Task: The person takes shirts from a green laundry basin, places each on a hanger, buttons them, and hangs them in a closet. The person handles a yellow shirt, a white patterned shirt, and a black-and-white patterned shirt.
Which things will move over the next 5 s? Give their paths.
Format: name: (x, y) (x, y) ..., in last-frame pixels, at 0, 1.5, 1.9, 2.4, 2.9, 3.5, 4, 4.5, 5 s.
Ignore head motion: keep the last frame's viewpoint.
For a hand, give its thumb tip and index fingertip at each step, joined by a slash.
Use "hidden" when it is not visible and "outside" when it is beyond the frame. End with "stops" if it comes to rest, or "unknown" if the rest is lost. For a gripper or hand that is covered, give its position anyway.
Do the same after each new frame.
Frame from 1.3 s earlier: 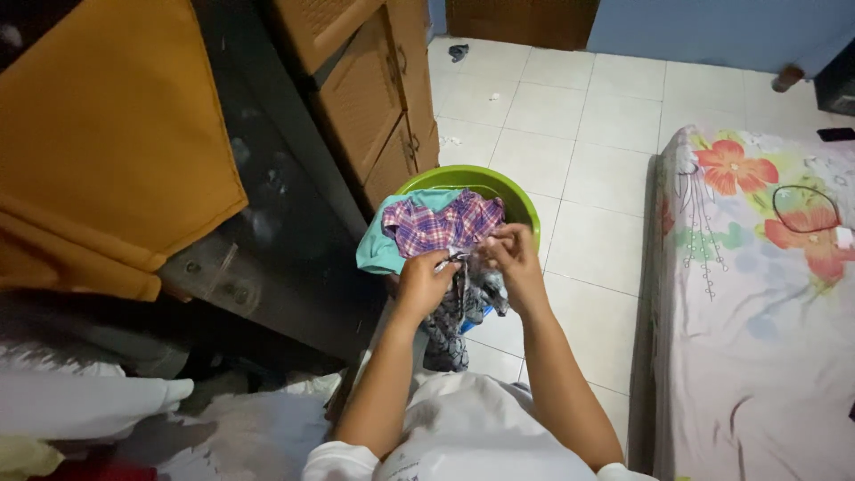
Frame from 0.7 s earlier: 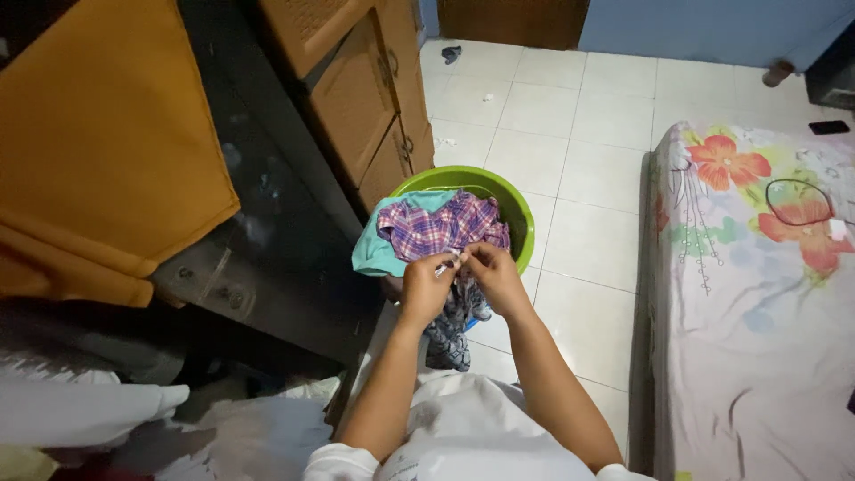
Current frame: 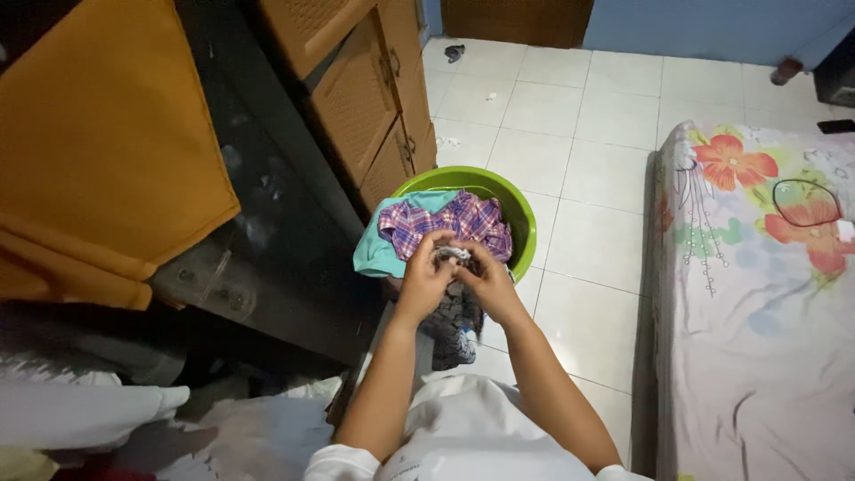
black-and-white patterned shirt: (457, 310) (476, 280) (454, 291) (486, 261) (459, 277) (436, 260) (462, 249) (438, 239) (357, 257)
left hand: (456, 261)/(451, 233) (439, 248)/(448, 226) (435, 248)/(451, 220) (471, 268)/(469, 250) (436, 215)/(430, 193) (376, 170)/(386, 149) (365, 174)/(368, 152) (354, 206)/(361, 180) (210, 215)/(232, 199)
right hand: (456, 268)/(456, 249) (517, 258)/(492, 253) (469, 276)/(468, 247) (505, 279)/(498, 278) (501, 236)/(507, 212) (481, 225)/(487, 217) (515, 179)/(517, 163) (471, 140)/(469, 141) (387, 140)/(384, 136)

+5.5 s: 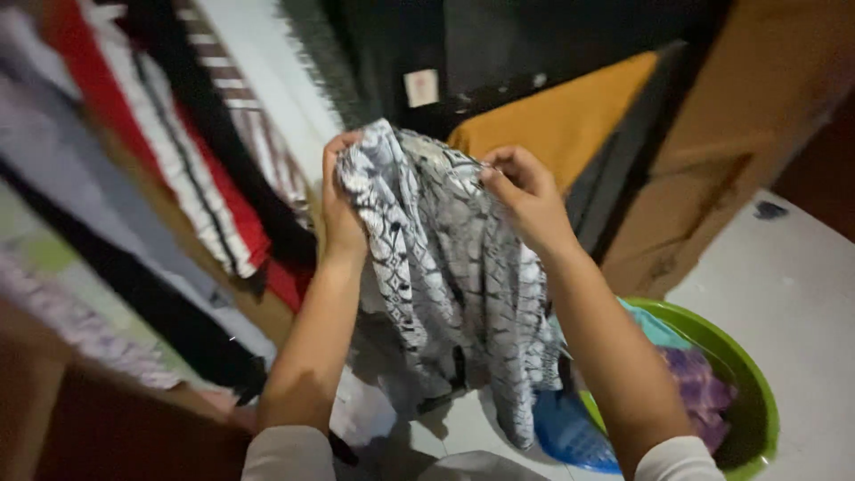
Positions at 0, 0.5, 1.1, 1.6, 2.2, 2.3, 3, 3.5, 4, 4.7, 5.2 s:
black-and-white patterned shirt: (448, 267) (308, 232) (304, 214) (292, 214) (292, 221) (293, 221) (291, 221) (310, 218) (391, 228) (433, 233) (465, 277)
thin wire hanger: hidden hidden hidden hidden hidden hidden hidden outside (435, 76) (542, 207) (523, 208)
left hand: (361, 164)/(362, 144) (253, 42)/outside (208, 38)/outside (205, 48)/(187, 0) (209, 51)/(190, 6) (213, 53)/(194, 7) (218, 55)/(198, 4) (265, 35)/outside (360, 82)/(365, 49) (415, 109)/(426, 74) (521, 199)/(551, 166)
right hand: (484, 175)/(484, 167) (304, 37)/outside outside outside outside outside outside (422, 56)/(421, 49) (512, 188)/(513, 170) (588, 167)/(575, 181) (558, 199)/(549, 199)

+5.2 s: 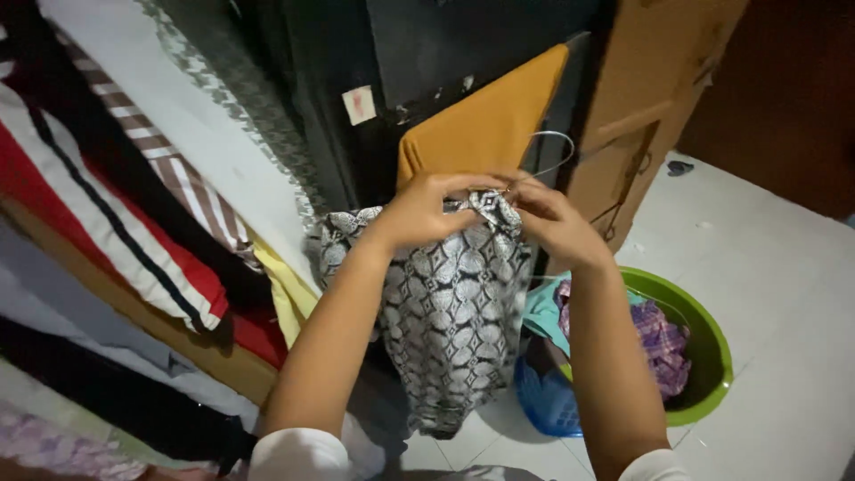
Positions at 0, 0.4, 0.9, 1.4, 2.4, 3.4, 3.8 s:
black-and-white patterned shirt: (441, 301) (437, 296) (429, 287) (406, 269) (450, 251) (415, 235) (431, 211)
thin wire hanger: (481, 220) (463, 213) (418, 186) (375, 183) (414, 130) (373, 100) (404, 97)
left hand: (479, 216)/(500, 179) (458, 205)/(476, 183) (411, 182)/(426, 155) (375, 185)/(387, 157) (372, 132)/(383, 110) (351, 118)/(342, 108) (313, 182)/(308, 175)
right hand: (513, 207)/(504, 208) (509, 236)/(495, 236) (490, 267)/(482, 241) (551, 176)/(550, 165) (499, 120)/(497, 109) (454, 94)/(466, 76) (475, 138)/(484, 141)

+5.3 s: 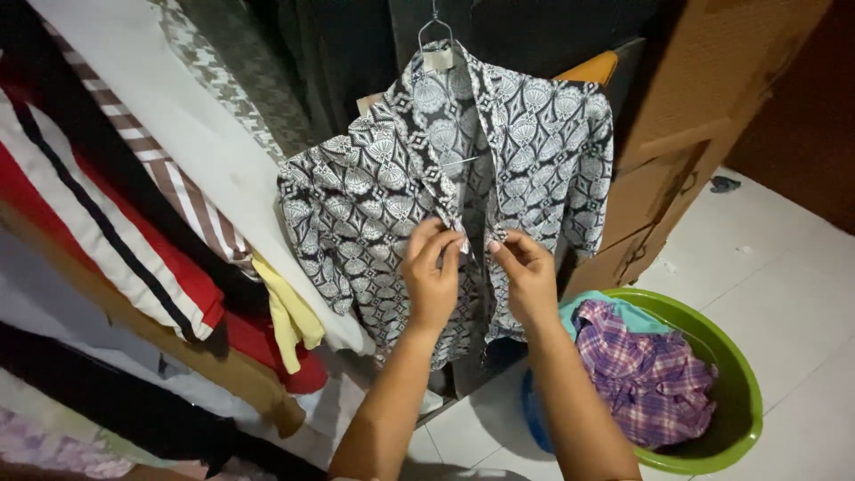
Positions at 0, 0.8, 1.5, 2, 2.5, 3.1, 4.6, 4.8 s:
black-and-white patterned shirt: (452, 207) (464, 207) (471, 208) (470, 203) (464, 204) (453, 202) stops
left hand: (458, 242)/(458, 234) (480, 245)/(479, 236) (486, 242)/(489, 232) (486, 240)/(487, 232) (483, 239)/(483, 233) (483, 264)/(487, 254) (460, 255)/(461, 256) (472, 271)/(467, 263)
right hand: (495, 247)/(498, 241) (494, 251)/(495, 249) (511, 239)/(511, 229) (497, 245)/(506, 238) (491, 255)/(500, 242) (484, 281)/(497, 264) (507, 276)/(513, 272) (502, 281)/(509, 277)

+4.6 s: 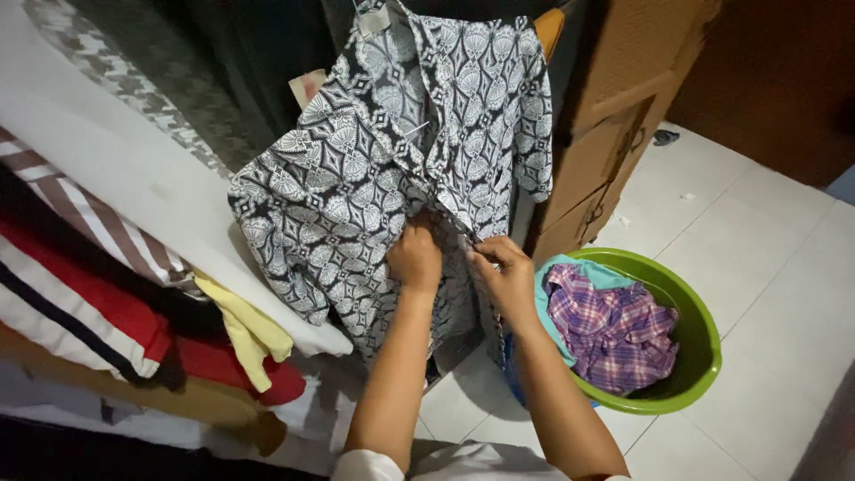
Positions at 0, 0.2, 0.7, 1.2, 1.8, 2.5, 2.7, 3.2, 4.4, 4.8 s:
left hand: (424, 237)/(425, 238) (437, 253)/(430, 246) (442, 281)/(438, 278) (451, 289)/(448, 282) (448, 286)/(443, 280) (451, 292)/(448, 282) (455, 302)/(454, 291) (458, 311)/(451, 301) (469, 315)/(471, 303) (476, 315)/(474, 309)
right hand: (473, 254)/(477, 249) (468, 259)/(474, 254) (456, 283)/(457, 274) (466, 290)/(464, 283) (462, 289)/(464, 289) (467, 306)/(470, 292) (470, 300)/(468, 290) (465, 314)/(466, 309) (482, 316)/(489, 309) (489, 315)/(488, 310)

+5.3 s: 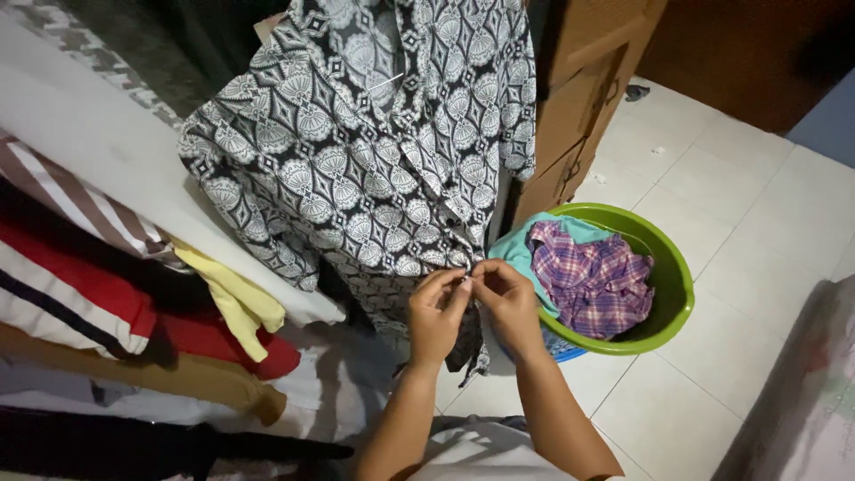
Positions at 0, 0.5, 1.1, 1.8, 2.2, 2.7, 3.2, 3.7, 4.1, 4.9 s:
left hand: (465, 284)/(464, 277) (451, 264)/(450, 256) (451, 272)/(448, 268) (458, 277)/(454, 268) (462, 279)/(458, 274) (457, 279)/(455, 275) (462, 280)/(460, 274) (461, 276)/(460, 274) (448, 254)/(443, 249) (467, 287)/(466, 280)
right hand: (471, 282)/(473, 277) (460, 287)/(471, 268) (472, 280)/(474, 267) (480, 285)/(485, 276) (473, 283)/(481, 279) (472, 283)/(470, 277) (476, 282)/(472, 275) (473, 279)/(474, 274) (461, 299)/(464, 281) (479, 287)/(478, 283)

